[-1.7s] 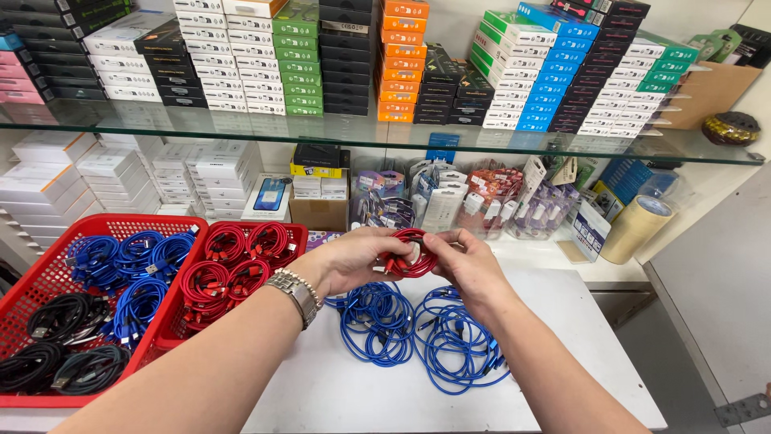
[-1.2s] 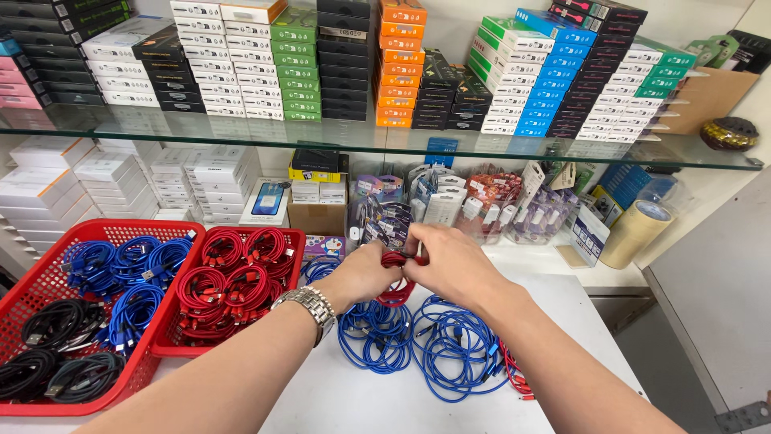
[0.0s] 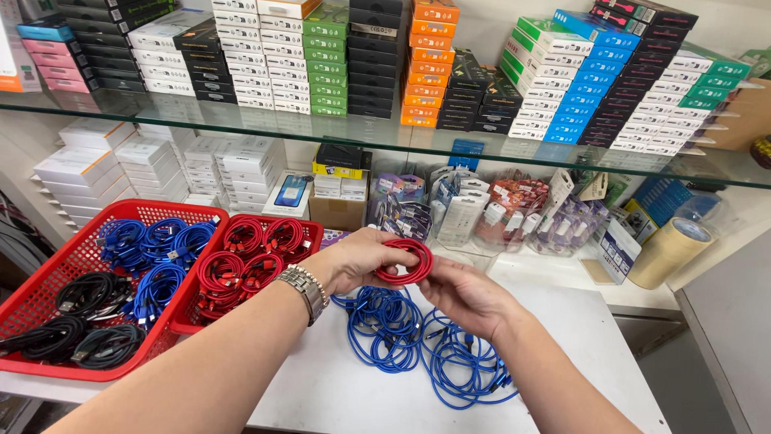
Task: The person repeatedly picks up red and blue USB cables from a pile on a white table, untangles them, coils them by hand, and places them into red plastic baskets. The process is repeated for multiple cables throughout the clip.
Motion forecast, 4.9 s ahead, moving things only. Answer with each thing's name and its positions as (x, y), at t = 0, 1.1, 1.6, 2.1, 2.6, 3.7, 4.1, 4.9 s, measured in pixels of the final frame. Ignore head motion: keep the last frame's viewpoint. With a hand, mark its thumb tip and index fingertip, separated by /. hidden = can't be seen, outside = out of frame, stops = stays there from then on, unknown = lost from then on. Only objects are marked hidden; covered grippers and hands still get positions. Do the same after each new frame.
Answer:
coiled red USB cable: (404, 262) (373, 260) (306, 252) (238, 221) (245, 225) (246, 233) stops
blue USB cable: hidden hidden hidden hidden hidden (469, 350) (489, 341) (500, 242)
left hand: (414, 259)/(415, 256) (357, 264)/(356, 252) (278, 249)/(281, 241) (212, 224)/(212, 217) (228, 232)/(221, 225) (427, 274)/(425, 267) (473, 305)/(471, 303) (459, 285)/(448, 287)
right hand: (429, 263)/(420, 261) (388, 254)/(387, 246) (318, 245)/(314, 240) (249, 212)/(247, 200) (252, 224)/(247, 207) (448, 305)/(451, 294) (512, 347)/(518, 339) (544, 225)/(533, 229)

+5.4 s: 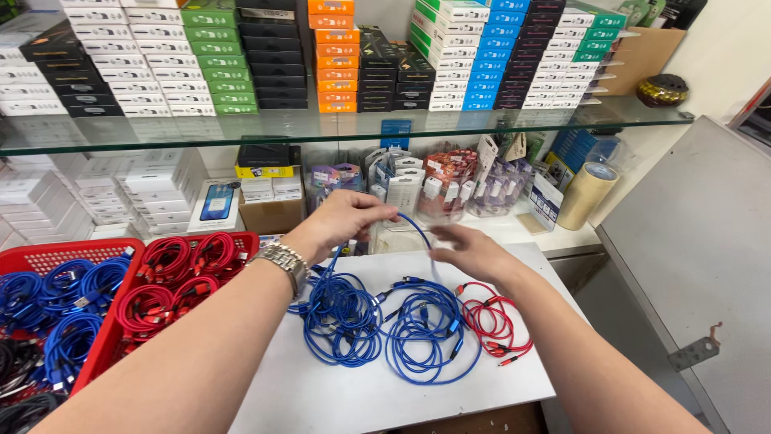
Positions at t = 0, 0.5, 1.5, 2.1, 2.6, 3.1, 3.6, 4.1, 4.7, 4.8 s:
blue USB cable: (407, 221) (380, 224) (369, 197) (358, 235) (344, 260) (372, 241) (375, 230) (369, 232) (393, 236) (389, 230)
left hand: (392, 210)/(393, 220) (300, 218)/(301, 227) (281, 195)/(306, 214) (367, 222)/(379, 242) (378, 223)/(365, 265) (364, 233)/(364, 252) (365, 223)/(366, 247) (356, 197)/(367, 209) (394, 247)/(403, 259) (381, 191)/(398, 204)
right hand: (428, 250)/(429, 230) (473, 232)/(466, 241) (461, 208)/(444, 219) (400, 251)/(390, 254) (387, 251)/(380, 232) (405, 236)/(402, 241) (393, 232)/(390, 239) (412, 227)/(409, 235) (427, 201)/(422, 199) (404, 228)/(396, 227)

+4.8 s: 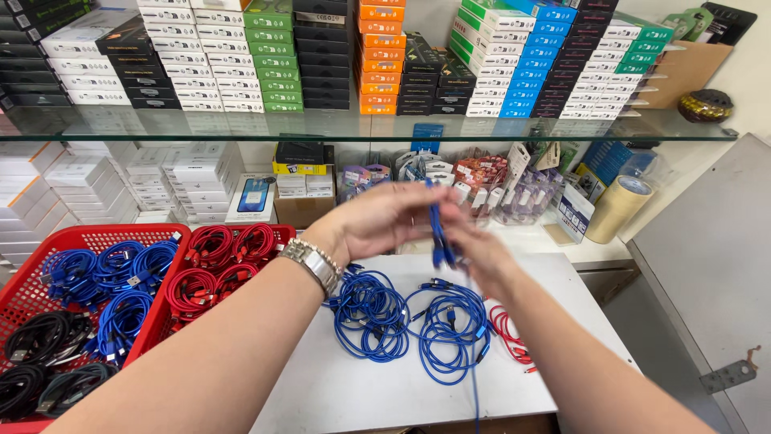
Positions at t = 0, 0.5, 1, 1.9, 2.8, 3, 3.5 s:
blue USB cable: (437, 229) (391, 222) (429, 241) (402, 218) (425, 235) (416, 211) (399, 261)
left hand: (436, 191)/(451, 204) (404, 203)/(415, 211) (442, 205)/(455, 233) (398, 183)/(415, 190) (433, 192)/(445, 216) (412, 175)/(430, 188) (408, 240)/(399, 274)
right hand: (446, 229)/(437, 228) (403, 264)/(389, 279) (462, 219)/(453, 227) (387, 285)/(377, 297) (461, 236)/(461, 243) (410, 277)/(396, 283) (461, 236)/(450, 249)

